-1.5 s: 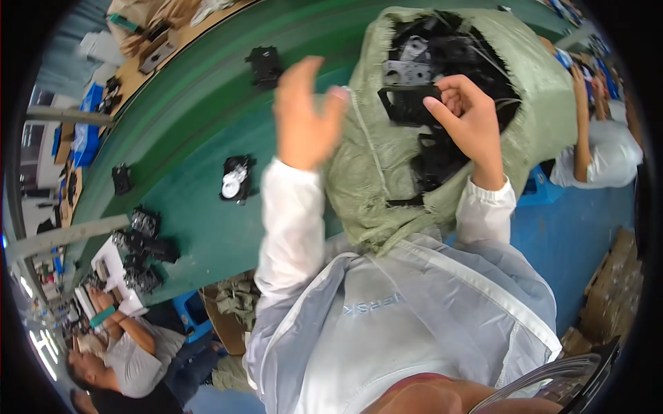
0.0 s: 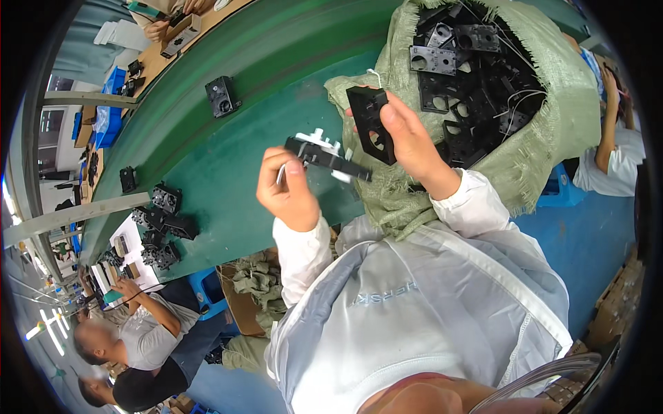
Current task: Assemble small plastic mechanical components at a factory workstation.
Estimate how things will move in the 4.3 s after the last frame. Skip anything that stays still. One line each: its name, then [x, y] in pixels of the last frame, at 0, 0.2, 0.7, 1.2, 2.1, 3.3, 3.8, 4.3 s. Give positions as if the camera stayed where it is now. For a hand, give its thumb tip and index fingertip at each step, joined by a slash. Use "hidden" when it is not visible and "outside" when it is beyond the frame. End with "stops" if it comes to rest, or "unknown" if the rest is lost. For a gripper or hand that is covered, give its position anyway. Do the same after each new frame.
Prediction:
black gearbox base with white gears: [326, 158] [331, 165] [338, 158] [335, 160] [339, 159] [280, 68] [187, 142] [187, 142]
black plastic gearbox cover: [371, 124] [365, 135] [359, 137] [353, 139] [347, 149] [283, 63] [187, 140] [187, 140]
green woven sack of plastic parts: [471, 109] [471, 109] [471, 109] [471, 109] [471, 109] [471, 109] [471, 109] [466, 126]
left hand: [294, 159]/[295, 160] [296, 147]/[306, 154] [300, 140]/[311, 146] [299, 140]/[310, 147] [315, 135]/[325, 140] [262, 81]/[257, 76] [309, 90]/[294, 74] [406, 211]/[411, 191]
right hand: [383, 104]/[355, 97] [370, 120]/[348, 102] [354, 135]/[341, 111] [355, 131]/[339, 112] [354, 132]/[338, 119] [409, 259]/[395, 262] [470, 180]/[464, 163] [489, 195]/[492, 186]

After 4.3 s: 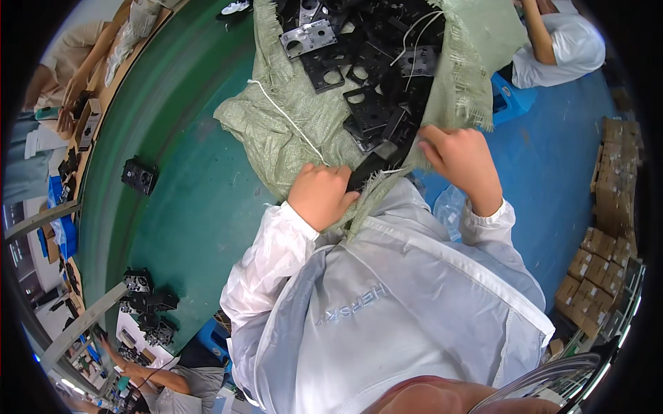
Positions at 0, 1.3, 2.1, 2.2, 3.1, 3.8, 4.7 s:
black gearbox base with white gears: [234, 10] [234, 10] [169, 82] [168, 85] [205, 165] [269, 146] [284, 140]
black plastic gearbox cover: hidden hidden [439, 87] [438, 89] [358, 90] [307, 114] [313, 112]
green woven sack of plastic parts: [368, 88] [359, 78] [365, 66] stops
left hand: [347, 199]/[344, 177] [282, 74]/[273, 84] [163, 98]/[161, 101] [160, 98]/[159, 102] [159, 146]/[184, 136] [218, 116]/[248, 130] [238, 111]/[264, 123]
right hand: [425, 146]/[424, 136] [425, 169]/[419, 153] [448, 101]/[450, 95] [452, 97]/[450, 91] [341, 119]/[347, 57] [327, 133]/[299, 95] [330, 140]/[305, 101]

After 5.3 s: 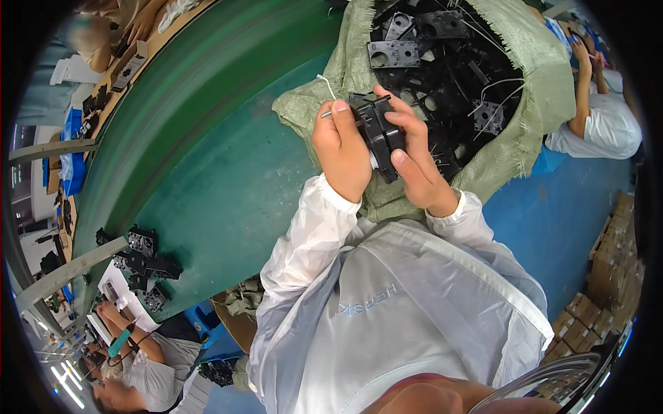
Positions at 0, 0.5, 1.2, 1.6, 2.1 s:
black gearbox base with white gears: [373, 138] [374, 137] [209, 96] [186, 103] [166, 131]
black plastic gearbox cover: [388, 129] [380, 153] [210, 97] [185, 101] [165, 130]
black plastic gearbox cover: [371, 120] [371, 120] [371, 120] [370, 120] [428, 121]
black gearbox base with white gears: hidden [307, 14] [307, 14] [307, 14] [274, 30]
left hand: [338, 102]/[353, 115] [400, 177]/[372, 129] [206, 91]/[203, 100] [170, 93]/[147, 111] [241, 61]/[237, 63]
right hand: [395, 154]/[386, 110] [421, 140]/[395, 99] [383, 131]/[378, 97] [370, 132]/[380, 81] [432, 120]/[417, 83]

